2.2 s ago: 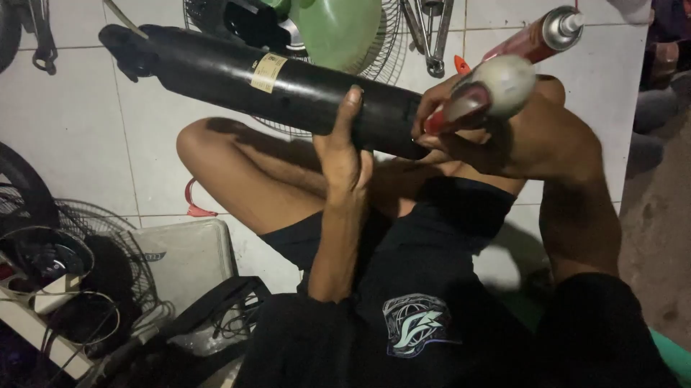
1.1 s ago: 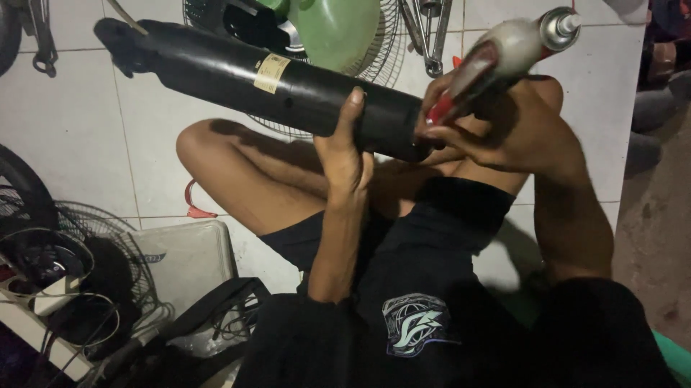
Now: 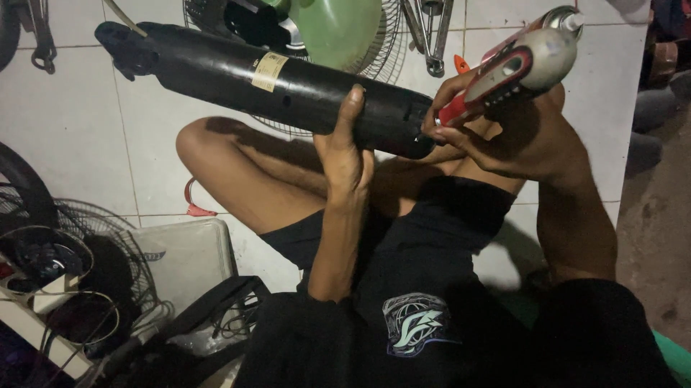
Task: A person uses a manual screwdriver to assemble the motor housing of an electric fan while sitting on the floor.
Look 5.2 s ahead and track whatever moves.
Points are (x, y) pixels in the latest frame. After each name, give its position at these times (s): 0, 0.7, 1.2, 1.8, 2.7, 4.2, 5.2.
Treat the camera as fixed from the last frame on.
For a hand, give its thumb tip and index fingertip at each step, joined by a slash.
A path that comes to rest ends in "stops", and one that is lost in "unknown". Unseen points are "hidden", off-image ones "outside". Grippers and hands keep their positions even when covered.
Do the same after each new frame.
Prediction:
right hand: (446, 147)/(449, 101) (445, 139)/(449, 95) (447, 138)/(453, 97) (437, 149)/(437, 117) (446, 145)/(444, 110) (442, 142)/(440, 111) (442, 144)/(444, 106)

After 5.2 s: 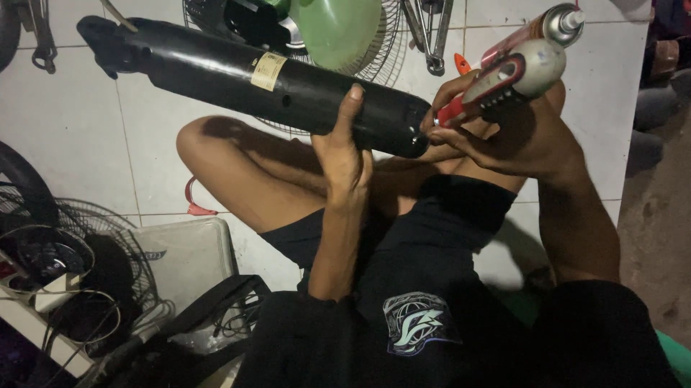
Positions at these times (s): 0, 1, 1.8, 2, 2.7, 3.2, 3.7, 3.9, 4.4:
screwdriver with stars-and-stripes handle: (489, 89) (500, 86) (502, 76) (502, 77) (508, 81) (514, 79) (519, 79) (524, 76) (509, 80)
right hand: (442, 141)/(443, 103) (454, 142)/(463, 82) (452, 134)/(451, 98) (451, 135)/(456, 100) (452, 138)/(469, 90) (448, 132)/(457, 96) (446, 127)/(454, 94) (449, 126)/(452, 98) (449, 135)/(461, 95)

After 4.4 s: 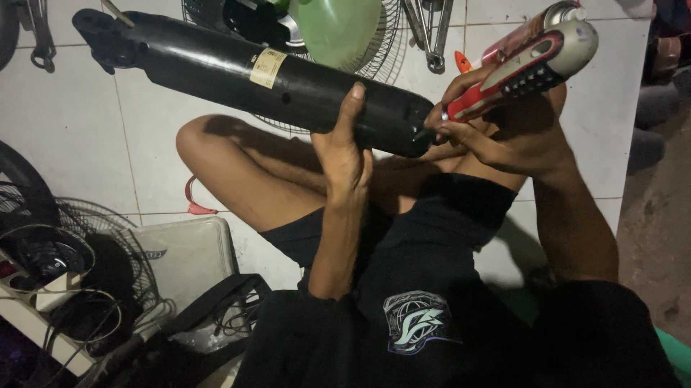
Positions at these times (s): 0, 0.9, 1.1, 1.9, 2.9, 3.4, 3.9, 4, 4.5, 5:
screwdriver with stars-and-stripes handle: (507, 78) (467, 53) (496, 74) (464, 68) (484, 71) (466, 66) (484, 61) (482, 63) (466, 70) (473, 89)
right hand: (448, 133)/(459, 93) (445, 144)/(525, 15) (473, 111)/(472, 46) (501, 83)/outside (488, 93)/outside (532, 57)/outside (599, 68)/(590, 78) (554, 108)/(552, 56) (523, 61)/outside (503, 104)/(499, 43)

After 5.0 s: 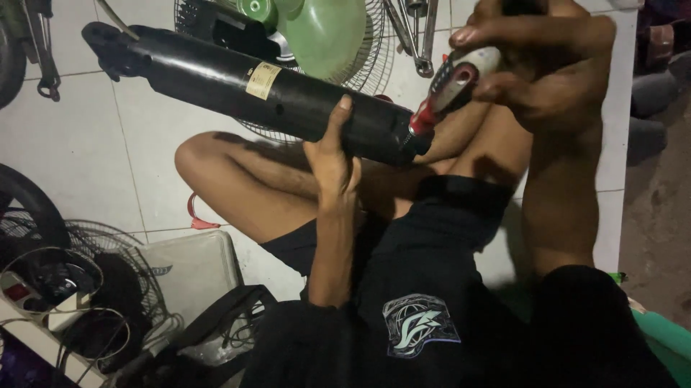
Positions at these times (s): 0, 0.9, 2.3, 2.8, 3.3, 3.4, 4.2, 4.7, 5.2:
black plastic fan column housing: (262, 95) (294, 96) (343, 127) (349, 136) (349, 136) (351, 136) (339, 129) (337, 126) (334, 125)
screwdriver with stars-and-stripes handle: (448, 91) (406, 172) (419, 201) (451, 212) (439, 210) (440, 210) (426, 209) (427, 190) (444, 211)
left hand: (343, 108)/(332, 99) (333, 115)/(332, 117) (344, 152)/(355, 126) (344, 155)/(365, 126) (346, 154)/(361, 127) (346, 153)/(355, 124) (347, 147)/(335, 115) (342, 144)/(330, 117) (339, 144)/(328, 115)
right hand: (478, 103)/(469, 44) (447, 161)/(410, 168) (435, 224)/(382, 199) (481, 224)/(411, 208) (437, 210)/(403, 196) (431, 210)/(407, 194) (412, 209)/(414, 205) (440, 185)/(421, 171) (441, 193)/(404, 210)

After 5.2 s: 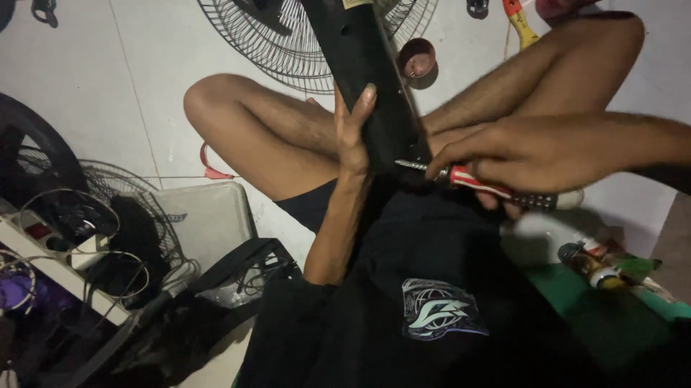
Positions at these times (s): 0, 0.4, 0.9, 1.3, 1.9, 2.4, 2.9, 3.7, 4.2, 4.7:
black plastic fan column housing: (366, 70) (355, 67) (351, 69) (350, 74) (353, 76) (360, 75) (367, 73) (354, 68) stops
screwdriver with stars-and-stripes handle: (486, 185) (489, 190) (527, 192) (517, 202) (487, 187) (483, 184) (473, 184) (477, 159) (466, 140) (483, 139)
left hand: (371, 96)/(359, 57) (363, 87)/(357, 56) (357, 93)/(344, 64) (347, 101)/(378, 73) (354, 107)/(377, 78) (356, 105)/(385, 73) (368, 102)/(382, 61) (351, 91)/(385, 66) (366, 94)/(371, 61) (360, 91)/(363, 61)
right hand: (487, 164)/(438, 178) (483, 185)/(431, 164) (459, 195)/(450, 165) (450, 200)/(450, 196) (425, 198)/(430, 169) (436, 201)/(427, 176) (449, 201)/(420, 177) (474, 200)/(440, 157) (546, 132)/(467, 104) (519, 174)/(557, 131)

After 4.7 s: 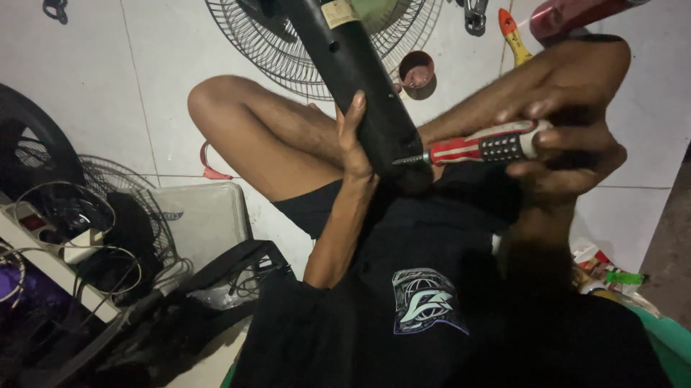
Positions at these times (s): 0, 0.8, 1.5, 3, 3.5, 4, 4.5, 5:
black plastic fan column housing: (354, 75) (355, 74) (362, 71) (374, 81) (388, 83) (378, 81) stops
screwdriver with stars-and-stripes handle: (475, 148) (475, 152) (483, 139) (449, 160) (452, 165) (432, 158) (442, 159) (441, 154)
left hand: (361, 101)/(364, 73) (361, 99)/(370, 72) (367, 98)/(366, 72) (378, 98)/(374, 69) (392, 105)/(378, 66) (382, 100)/(371, 65) (383, 102)/(374, 69) (381, 99)/(376, 70)
right hand: (509, 182)/(544, 143) (540, 177)/(543, 118) (538, 155)/(556, 98) (462, 177)/(460, 140) (448, 152)/(446, 164) (430, 162)/(431, 149) (442, 177)/(442, 146) (445, 155)/(452, 141)

